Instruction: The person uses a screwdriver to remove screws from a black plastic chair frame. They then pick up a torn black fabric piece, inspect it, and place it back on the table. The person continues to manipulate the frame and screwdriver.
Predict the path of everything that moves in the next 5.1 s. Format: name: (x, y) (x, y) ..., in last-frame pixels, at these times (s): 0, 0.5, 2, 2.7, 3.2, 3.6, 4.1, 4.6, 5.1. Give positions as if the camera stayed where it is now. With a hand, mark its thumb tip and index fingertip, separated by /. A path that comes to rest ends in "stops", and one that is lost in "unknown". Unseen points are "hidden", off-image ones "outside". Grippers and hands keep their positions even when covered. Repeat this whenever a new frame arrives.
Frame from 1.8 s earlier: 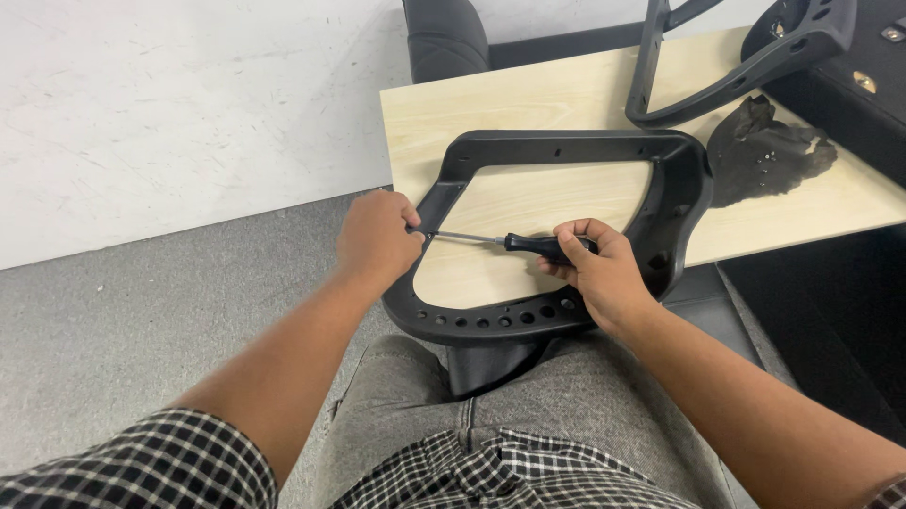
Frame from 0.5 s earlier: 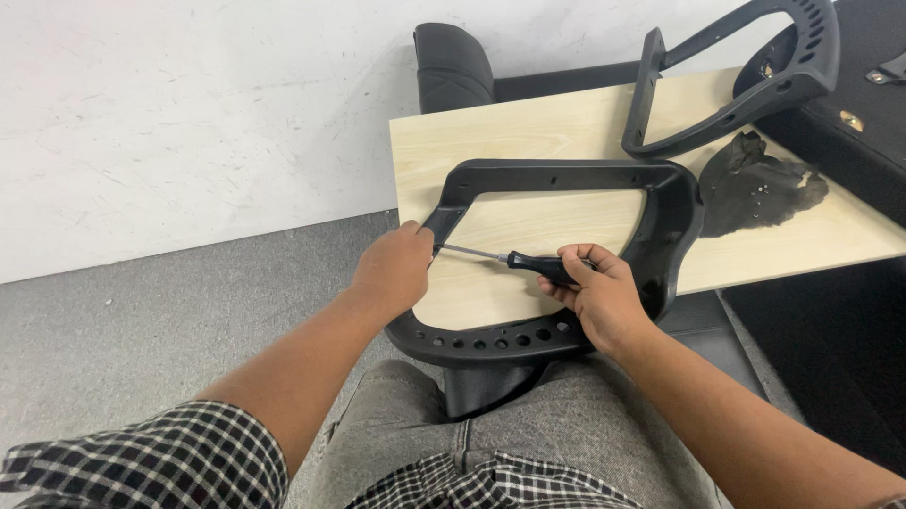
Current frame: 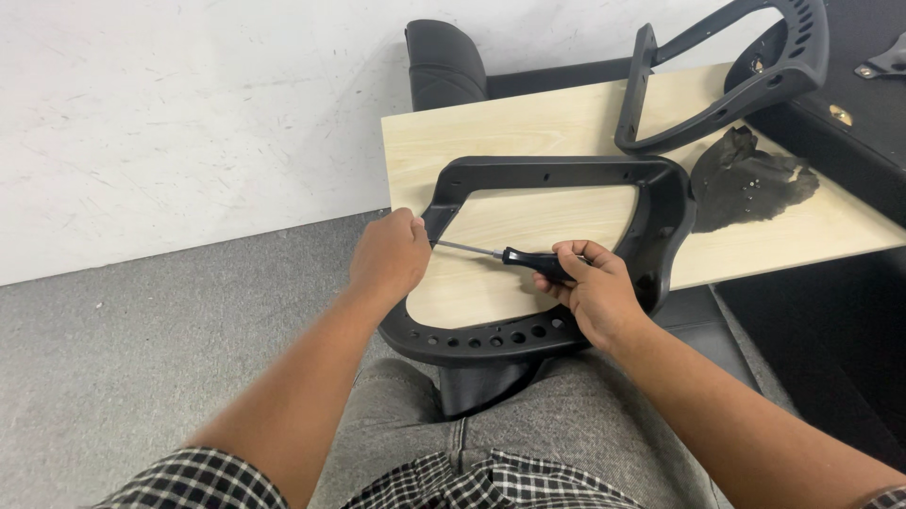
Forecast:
left hand: (419, 220)/(414, 236) (438, 252)/(435, 253) (424, 246)/(424, 242) (424, 246)/(423, 239) (411, 233)/(415, 239) (395, 219)/(402, 237) (399, 223)/(405, 246) (413, 234)/(417, 241) (418, 235)/(422, 243)
right hand: (563, 246)/(554, 254) (562, 245)/(552, 253) (564, 247)/(555, 253) (572, 242)/(563, 246) (581, 238)/(570, 244) (577, 237)/(561, 246) stops

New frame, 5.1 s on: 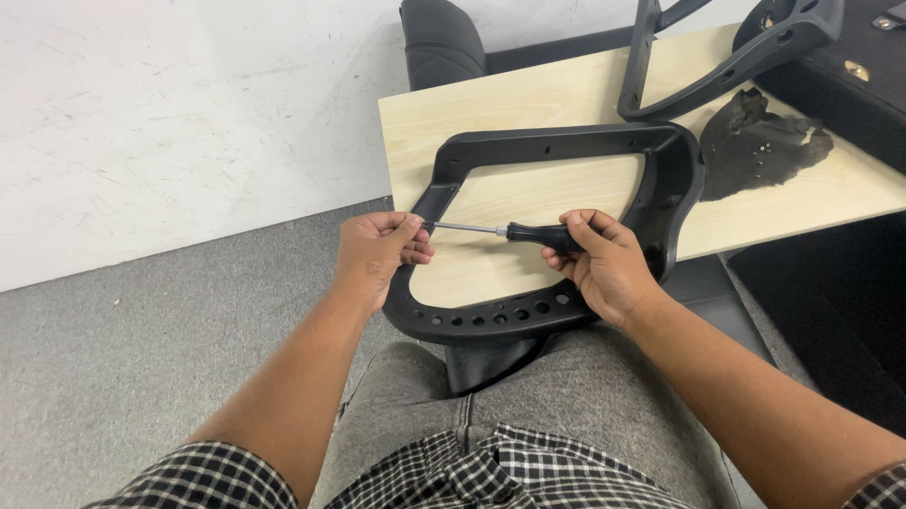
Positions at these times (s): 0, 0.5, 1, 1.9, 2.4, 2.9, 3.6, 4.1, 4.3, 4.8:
black-handled screwdriver: (517, 232) (516, 231) (516, 232) (511, 233) (517, 227) (543, 199) (536, 186) stops
left hand: (419, 216)/(424, 225) (416, 214)/(423, 223) (415, 214)/(421, 222) (416, 215)/(421, 225) (413, 218)/(419, 231) (416, 209)/(423, 242) (497, 237)/(500, 247) (540, 220)/(543, 234) (547, 212)/(547, 225) (557, 281)/(553, 280)
right hand: (577, 214)/(564, 223) (576, 215)/(563, 223) (574, 216)/(563, 224) (561, 235)/(556, 228) (569, 219)/(559, 230) (558, 254)/(553, 215) (534, 255)/(524, 239) (546, 232)/(541, 221) (555, 223)/(556, 217) (662, 175)/(665, 174)

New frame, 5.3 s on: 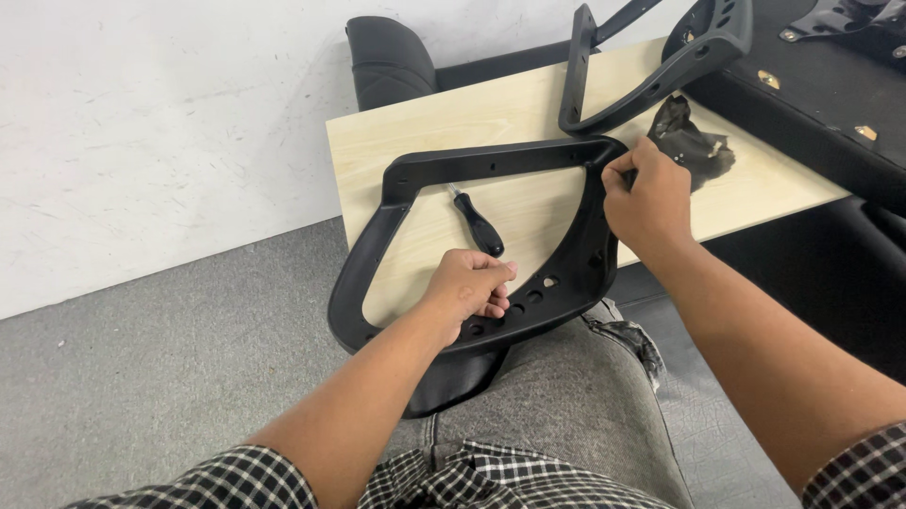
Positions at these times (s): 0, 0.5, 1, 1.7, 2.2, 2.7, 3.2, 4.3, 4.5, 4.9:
torn black fabric piece: (688, 147) (643, 149) (592, 161) (540, 201) (521, 236) (472, 249) (460, 249) stops
left hand: (517, 266)/(512, 279) (515, 245)/(513, 262) (488, 178)/(523, 208) (501, 205)/(485, 197) (490, 237)/(483, 242) (442, 242)/(439, 232) (434, 262)/(427, 249) (467, 264)/(440, 268) (468, 265)/(434, 268) (466, 263)/(430, 261)
right hand: (613, 178)/(621, 177) (558, 191)/(567, 188) (522, 219)/(530, 214) (493, 280)/(495, 275) (472, 319)/(471, 309) (491, 275)/(490, 269) (477, 258)/(479, 250) (473, 269)/(477, 262) stops

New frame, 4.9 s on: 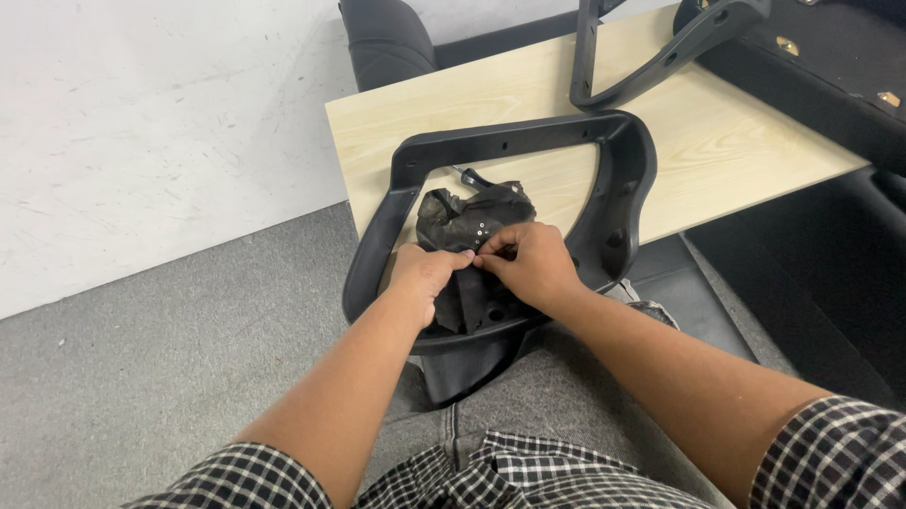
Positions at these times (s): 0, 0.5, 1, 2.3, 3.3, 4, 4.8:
left hand: (473, 255)/(435, 255) (473, 256)/(438, 262) (472, 256)/(453, 248) (471, 258)/(449, 257) (475, 258)/(458, 250) (475, 256)/(436, 261) (475, 262)/(455, 266)

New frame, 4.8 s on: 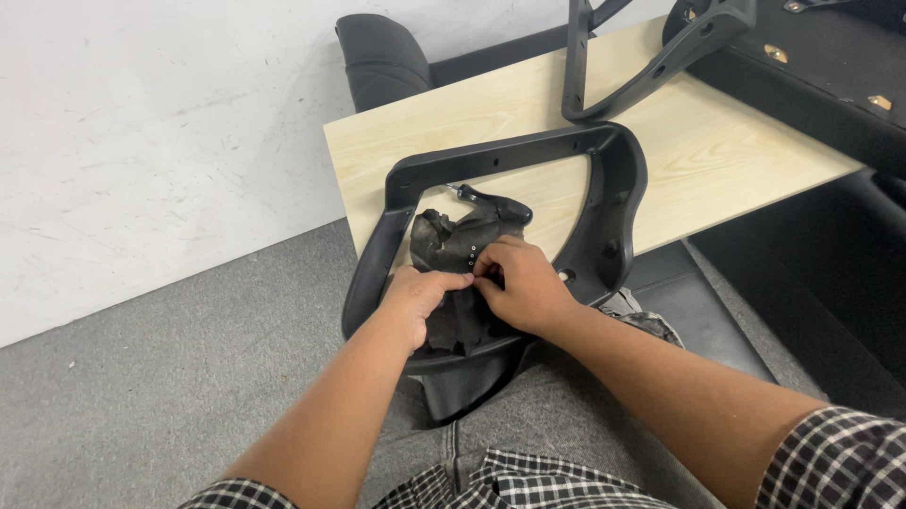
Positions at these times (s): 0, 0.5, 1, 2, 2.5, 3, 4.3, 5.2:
left hand: (471, 277)/(453, 281) (471, 281)/(438, 285) (467, 277)/(436, 281) (456, 275)/(430, 277) (453, 266)/(461, 269) (454, 267)/(459, 265) (459, 270)/(440, 261) (454, 270)/(426, 273)
right hand: (479, 283)/(481, 274) (479, 284)/(477, 276) (474, 280)/(478, 275) (469, 273)/(481, 263) (484, 241)/(502, 232) (465, 252)/(465, 255) (463, 270)/(469, 252) (466, 275)/(481, 248)

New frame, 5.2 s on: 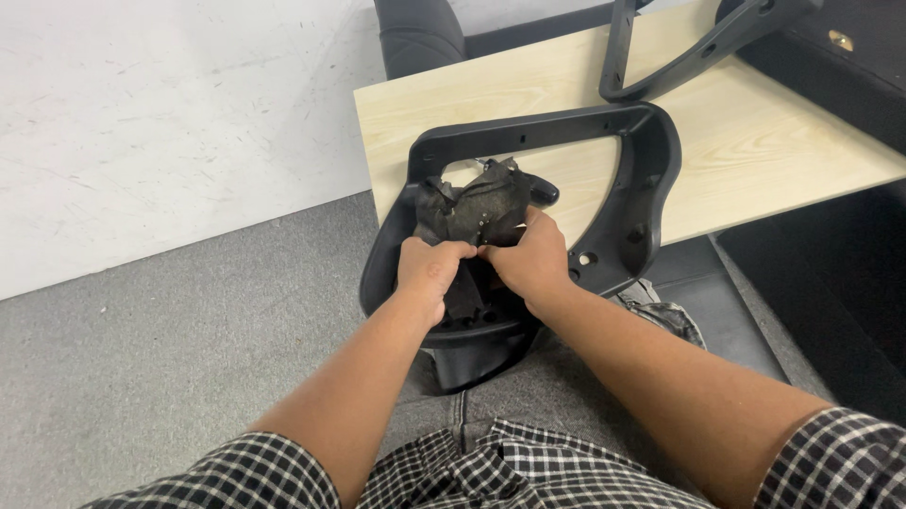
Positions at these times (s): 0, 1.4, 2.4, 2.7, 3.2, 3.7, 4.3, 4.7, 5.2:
left hand: (472, 248)/(444, 250) (475, 254)/(451, 259) (478, 252)/(445, 252) (477, 255)/(455, 261) (480, 251)/(440, 250) (472, 251)/(456, 260) (473, 248)/(467, 235) (470, 250)/(473, 245) (467, 246)/(467, 250)
right hand: (484, 253)/(501, 227) (486, 252)/(501, 222) (490, 255)/(503, 217) (490, 254)/(499, 219) (490, 250)/(504, 220) (483, 244)/(496, 223) (510, 211)/(505, 207) (525, 220)/(520, 165) (536, 247)/(494, 211)

